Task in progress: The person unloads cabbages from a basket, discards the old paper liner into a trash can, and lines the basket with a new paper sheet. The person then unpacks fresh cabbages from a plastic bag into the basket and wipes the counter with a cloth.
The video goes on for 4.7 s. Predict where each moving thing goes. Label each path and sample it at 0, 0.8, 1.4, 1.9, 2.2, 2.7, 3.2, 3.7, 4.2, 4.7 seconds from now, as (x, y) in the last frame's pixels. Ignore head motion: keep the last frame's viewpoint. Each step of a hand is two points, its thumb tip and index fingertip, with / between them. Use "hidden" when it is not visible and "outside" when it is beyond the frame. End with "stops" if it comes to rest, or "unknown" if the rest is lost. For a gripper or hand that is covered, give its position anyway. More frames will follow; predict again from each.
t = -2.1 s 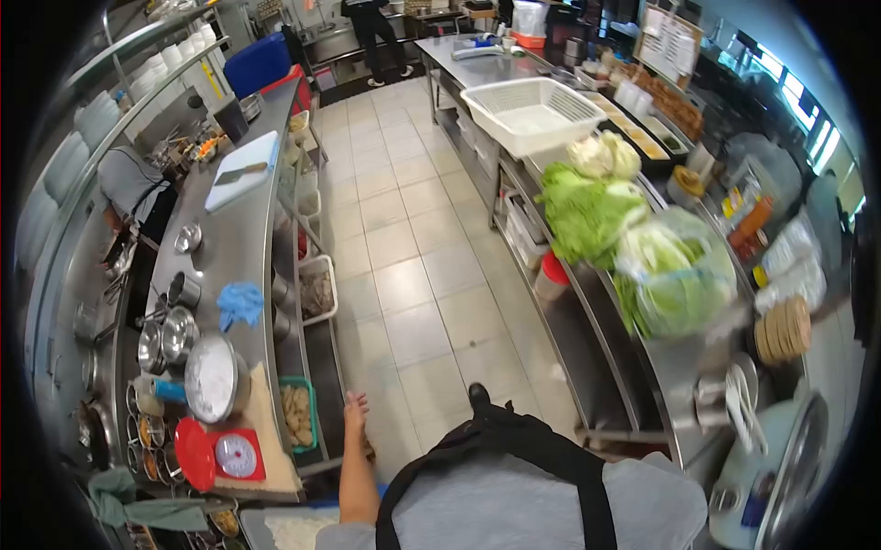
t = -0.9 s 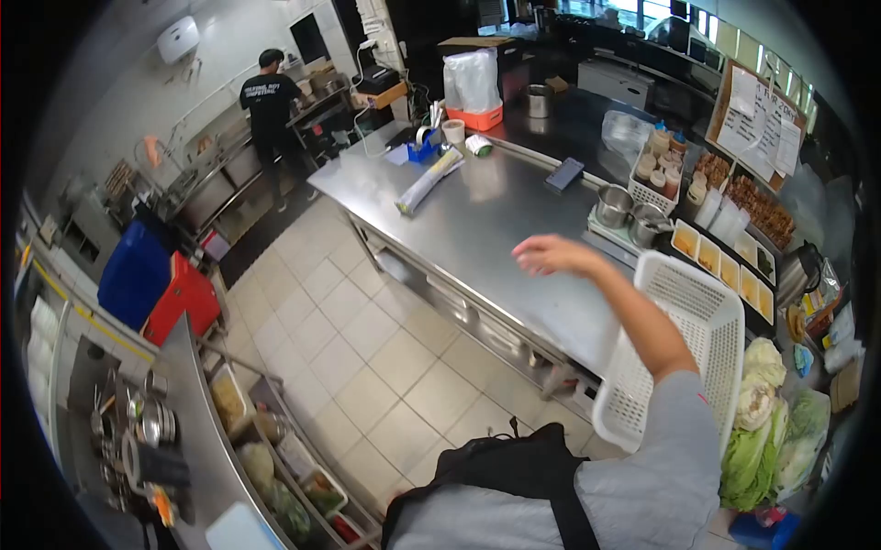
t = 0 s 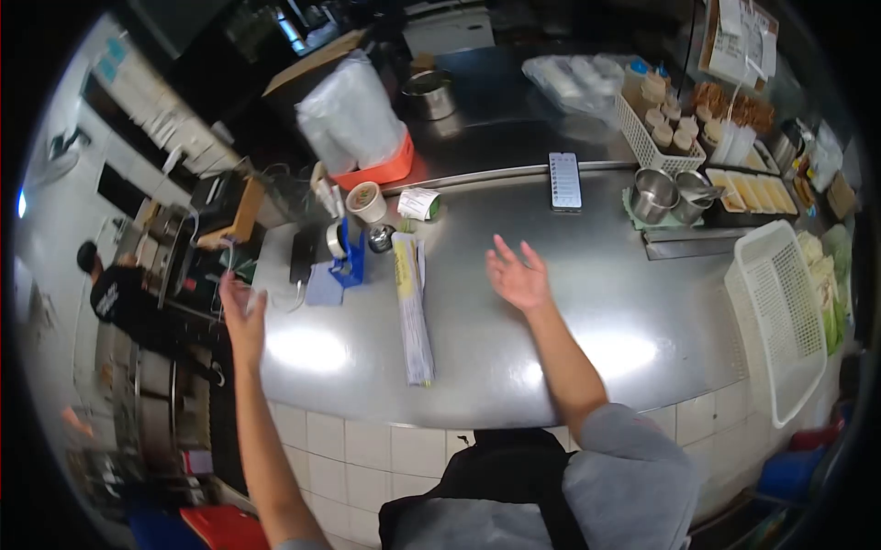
brown paper bag: (314, 62) (351, 39) (331, 30) (487, 212) (515, 333) (575, 375) (590, 364) (599, 356) stops
left hand: (262, 295)/(237, 273) (351, 40)/(332, 30) (327, 21)/(321, 22) (436, 271)/(443, 261) (469, 346)/(478, 327) (509, 377)/(522, 347) (528, 343)/(531, 329) (528, 339)/(530, 336) (531, 343)/(534, 340) (541, 358)/(544, 355)
right hand: (525, 246)/(498, 240) (481, 226)/(465, 213) (472, 229)/(460, 217) (524, 240)/(516, 224) (508, 370)/(521, 356) (537, 395)/(541, 396) (548, 336)/(555, 331) (541, 331)/(555, 325) (545, 337)/(556, 330) (549, 341)/(554, 330)

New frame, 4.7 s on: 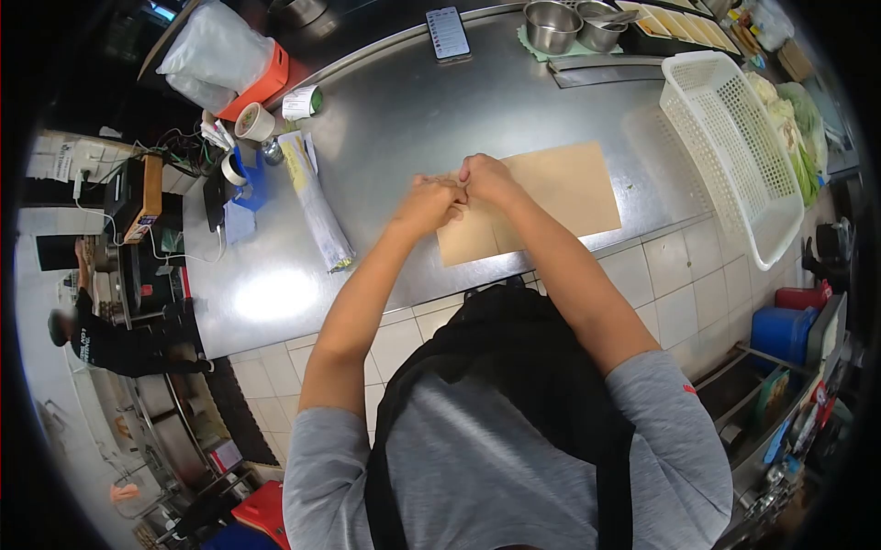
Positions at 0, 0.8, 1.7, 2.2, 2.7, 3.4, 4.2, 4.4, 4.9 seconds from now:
brown paper bag: (531, 201) (523, 201) (522, 214) (525, 215) (526, 216) (524, 218) stops
left hand: (455, 213)/(458, 208) (438, 228)/(443, 225) (445, 245)/(440, 241) (448, 232)/(444, 229) (442, 228)/(438, 226) (431, 239)/(426, 233) (421, 202)/(410, 202) (419, 196)/(406, 194) (421, 171)/(418, 177)
right hand: (464, 194)/(466, 180) (457, 194)/(461, 179) (458, 221)/(459, 220) (451, 220)/(454, 218) (463, 231)/(460, 217) (462, 234)/(456, 216) (461, 235)/(452, 216) (460, 233)/(455, 210) (462, 233)/(454, 197)

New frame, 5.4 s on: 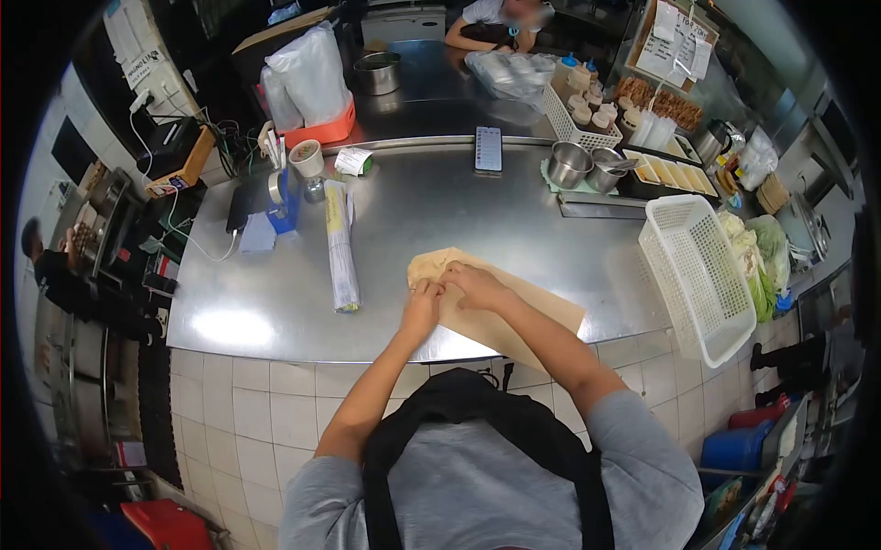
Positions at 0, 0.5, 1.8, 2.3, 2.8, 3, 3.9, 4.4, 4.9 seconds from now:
brown paper bag: (497, 302) (490, 321) (497, 319) (497, 317) (500, 318) (493, 303) (486, 289) stops
left hand: (443, 298)/(443, 289) (438, 299)/(436, 295) (440, 302)/(436, 296) (443, 305)/(438, 293) (443, 314)/(441, 304) (443, 325)/(435, 319) (443, 331)/(440, 323) (446, 332)/(438, 324) (444, 323)/(440, 318)
right hand: (459, 306)/(446, 284) (453, 297)/(452, 296) (453, 309)/(452, 304) (454, 311)/(455, 309) (452, 316)/(450, 302) (453, 337)/(457, 324) (458, 327)/(456, 321) stops

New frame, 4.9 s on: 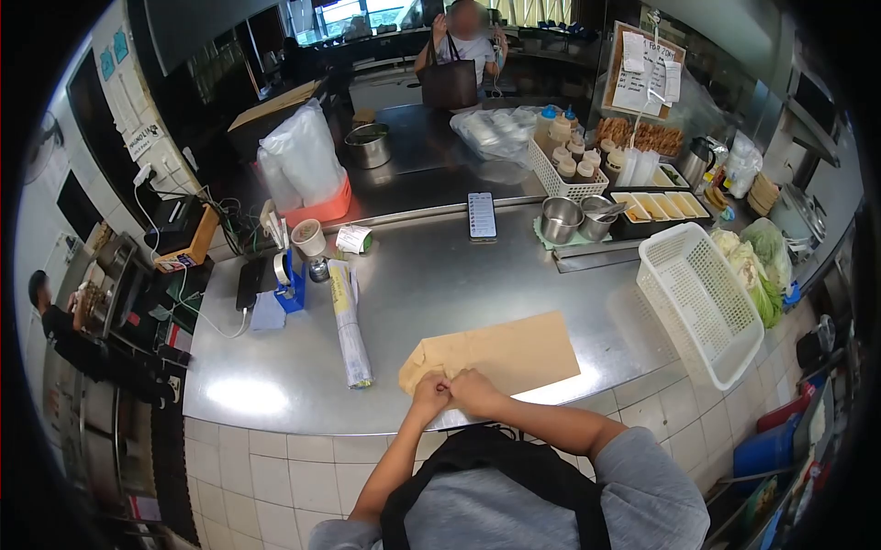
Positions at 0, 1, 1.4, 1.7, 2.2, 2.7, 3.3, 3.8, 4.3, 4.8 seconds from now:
brown paper bag: (493, 359) (498, 362) (496, 362) (494, 357) (511, 366) (512, 369) (512, 372) (520, 380) stops
left hand: (454, 392)/(450, 387) (458, 372)/(454, 373) (457, 394)/(453, 377) (453, 388)/(434, 381) (463, 384)/(464, 392) (466, 386)/(465, 393) (461, 379)/(459, 381) (462, 381)/(468, 385) (458, 385)/(455, 389) (455, 384)/(453, 386)
right hand: (461, 394)/(463, 391) (464, 395)/(464, 389) (467, 396)/(469, 390) (472, 386)/(476, 381) (471, 384)/(480, 379) (472, 382)/(475, 377) (476, 385)/(474, 375) (475, 382)/(477, 383) (471, 383)/(478, 383) (477, 374)/(481, 375)

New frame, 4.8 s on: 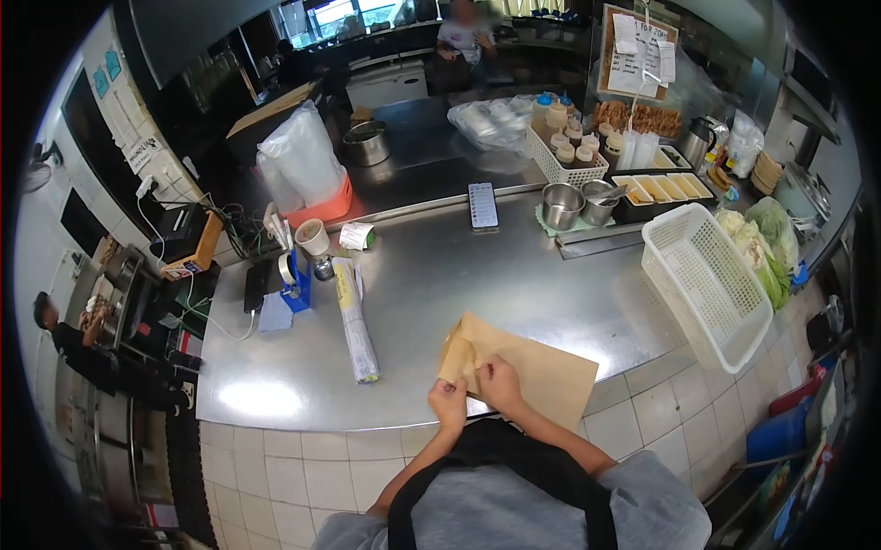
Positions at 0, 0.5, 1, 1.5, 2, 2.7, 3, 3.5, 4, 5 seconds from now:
brown paper bag: (520, 368) (518, 364) (517, 364) (518, 354) (515, 350) stops
left hand: (462, 375)/(460, 377) (460, 372)/(459, 380) (459, 373)/(457, 374) (475, 378)/(466, 376) (473, 388)/(464, 376) (454, 353)/(453, 346) (460, 357)/(456, 348) (462, 360)/(458, 348) (465, 361)/(462, 352) (458, 365)/(457, 358)
right hand: (483, 364)/(487, 365) (484, 370)/(485, 369) (480, 365)/(487, 369) (495, 369)/(494, 364) (493, 371)/(491, 362) (473, 360)/(472, 357) (474, 356)/(474, 353) (470, 356)/(472, 352) (479, 357)/(479, 355) (478, 349)/(482, 345)

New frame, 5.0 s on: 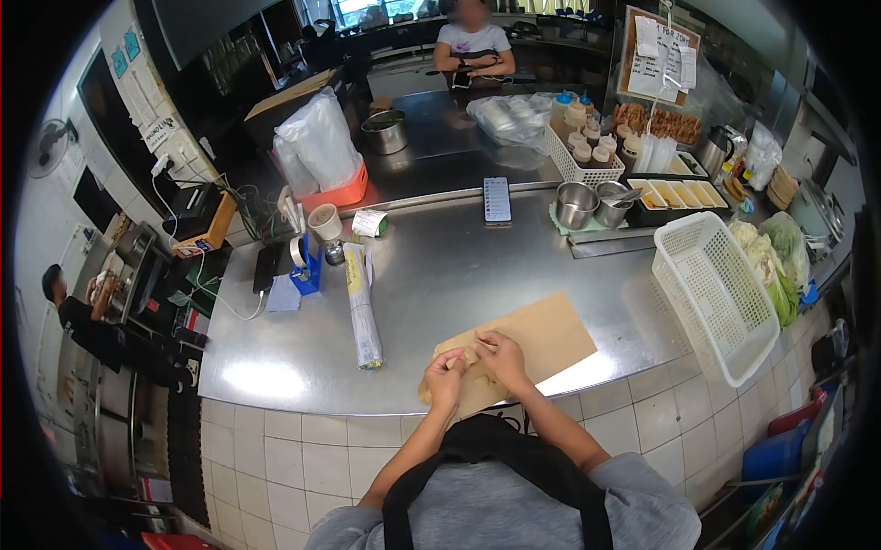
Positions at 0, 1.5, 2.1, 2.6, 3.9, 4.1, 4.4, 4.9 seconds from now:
brown paper bag: (513, 351) (500, 312) (515, 300) (494, 302) (479, 325) stops
left hand: (461, 357)/(461, 350) (482, 362)/(475, 360) (499, 398)/(498, 380) (431, 327)/(446, 330) (484, 328)/(469, 306) unknown
right hand: (482, 341)/(486, 338) (496, 360)/(491, 350) (552, 320)/(535, 311) (555, 320)/(537, 310) (526, 355)/(504, 362) (516, 362)/(497, 375) (535, 368)/(520, 385) (520, 330)/(522, 307)

